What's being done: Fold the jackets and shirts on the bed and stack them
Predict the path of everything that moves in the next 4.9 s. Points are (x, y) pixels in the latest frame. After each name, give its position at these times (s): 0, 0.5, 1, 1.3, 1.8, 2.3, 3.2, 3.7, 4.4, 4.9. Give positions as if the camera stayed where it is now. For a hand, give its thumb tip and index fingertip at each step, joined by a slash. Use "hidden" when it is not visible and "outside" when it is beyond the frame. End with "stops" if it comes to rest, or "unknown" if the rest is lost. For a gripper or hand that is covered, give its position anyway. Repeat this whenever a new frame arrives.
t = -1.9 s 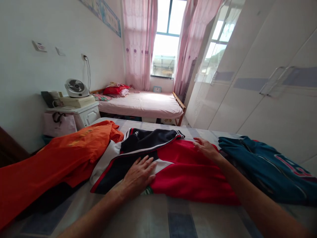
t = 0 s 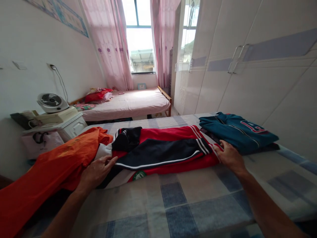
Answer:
red, navy and white zip jacket: (156, 153) (155, 153) (157, 157) (156, 157) (157, 157) (153, 159) (156, 156) (155, 153) (154, 159) (155, 160)
left hand: (115, 157)/(113, 160) (119, 163)/(118, 162) (112, 182)/(112, 181) (126, 165)/(126, 156) (122, 145)/(122, 142) (115, 120)/(116, 118) (127, 124)/(127, 125) (119, 112)/(119, 112) (116, 136)/(115, 130) (107, 141)/(103, 135)
right hand: (213, 144)/(218, 141) (216, 148)/(215, 141) (221, 156)/(218, 148) (206, 150)/(202, 141) (194, 140)/(189, 139) (188, 128)/(188, 127) (187, 123)/(188, 124) (192, 121)/(192, 121) (201, 135)/(200, 136) (201, 140)/(198, 142)

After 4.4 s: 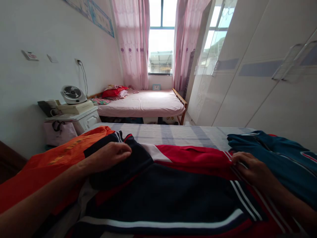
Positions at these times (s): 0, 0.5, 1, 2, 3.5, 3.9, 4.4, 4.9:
red, navy and white zip jacket: (166, 186) (168, 188) (176, 199) (171, 200) (169, 190) (168, 189) (161, 192) (164, 189)
left hand: (123, 144)/(122, 135) (111, 149)/(109, 139) (134, 177)/(135, 149) unknown
right hand: (235, 163)/(233, 164) (237, 171)/(231, 171) (162, 214)/(165, 165) outside (136, 193)/(136, 181) outside (168, 168)/(168, 162) (182, 159)/(184, 155)

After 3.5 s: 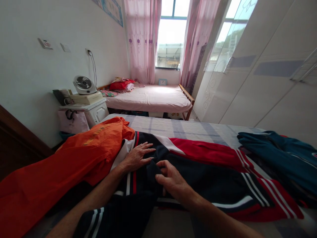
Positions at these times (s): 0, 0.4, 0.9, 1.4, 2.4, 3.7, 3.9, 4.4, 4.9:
red, navy and white zip jacket: (186, 175) (185, 175) (182, 175) (181, 175) (185, 174) (181, 174) (181, 174) (190, 173) (192, 177)
left hand: (153, 159)/(156, 150) (155, 160)/(156, 150) (141, 141)/(153, 149) (148, 148)/(148, 147) (158, 150)/(159, 143) (142, 155)/(145, 147) (141, 158)/(144, 152) (140, 162)/(138, 160) (117, 180)/(115, 171)
right hand: (159, 175)/(157, 166) outside/(117, 225) (192, 155)/(189, 151) (197, 151)/(197, 148) (226, 151)/(225, 139) (243, 158)/(248, 166) (249, 160)/(252, 166) unknown

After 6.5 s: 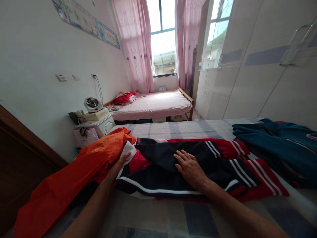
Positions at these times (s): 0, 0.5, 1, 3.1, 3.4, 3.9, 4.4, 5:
red, navy and white zip jacket: (188, 167) (195, 168) (198, 168) (224, 170) (225, 174) (218, 172) (216, 173) (192, 164)
left hand: (132, 153)/(133, 152) (143, 149)/(145, 147) (145, 153)/(140, 144) (212, 119)/(211, 125) (232, 136)/(223, 130) (191, 138)/(186, 141) (186, 136)/(187, 138) (160, 168)/(160, 163)
right hand: (176, 164)/(173, 156) (176, 165)/(174, 156) (176, 165)/(173, 157) (266, 142)/(247, 137) (285, 157)/(268, 155) (265, 164)/(260, 160) (248, 174)/(245, 167) (218, 133)/(210, 127)

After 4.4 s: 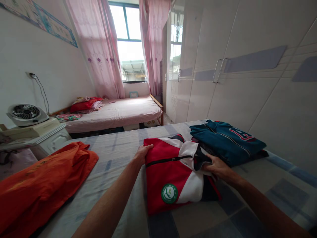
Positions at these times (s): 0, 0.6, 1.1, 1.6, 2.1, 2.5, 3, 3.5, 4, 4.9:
red, navy and white zip jacket: (178, 172) (155, 172) (148, 185) (146, 184) (147, 180) (149, 181) (149, 181) (147, 180) stops
left hand: (152, 142)/(154, 143) (120, 185)/(121, 178) (105, 196)/(104, 187) (109, 185)/(109, 178) (124, 147)/(127, 141) (135, 156)/(135, 149) (141, 160)/(140, 152) (139, 160)/(140, 150) (136, 161)/(139, 157) (134, 161)/(136, 159)
right hand: (199, 166)/(198, 160) (176, 136)/(170, 131) (175, 151)/(180, 157) (173, 150)/(171, 149) (170, 142)/(170, 142) (167, 147)/(166, 138) (169, 155)/(163, 145) (166, 157)/(160, 156) (166, 159)/(158, 160) (167, 158)/(160, 158)

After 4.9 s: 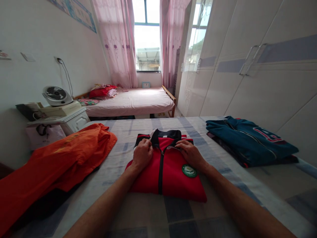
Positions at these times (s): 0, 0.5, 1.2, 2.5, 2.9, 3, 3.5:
red, navy and white zip jacket: (163, 163) (162, 166) (165, 166) (252, 138) (243, 135) (242, 134) (230, 130)
left hand: (151, 147)/(152, 145) (151, 194)/(163, 172) (153, 173)/(161, 161) (145, 164)/(149, 159) stops
right hand: (183, 148)/(175, 147) (186, 153)/(185, 146) (167, 170)/(162, 165) (273, 139)/(279, 138) unknown

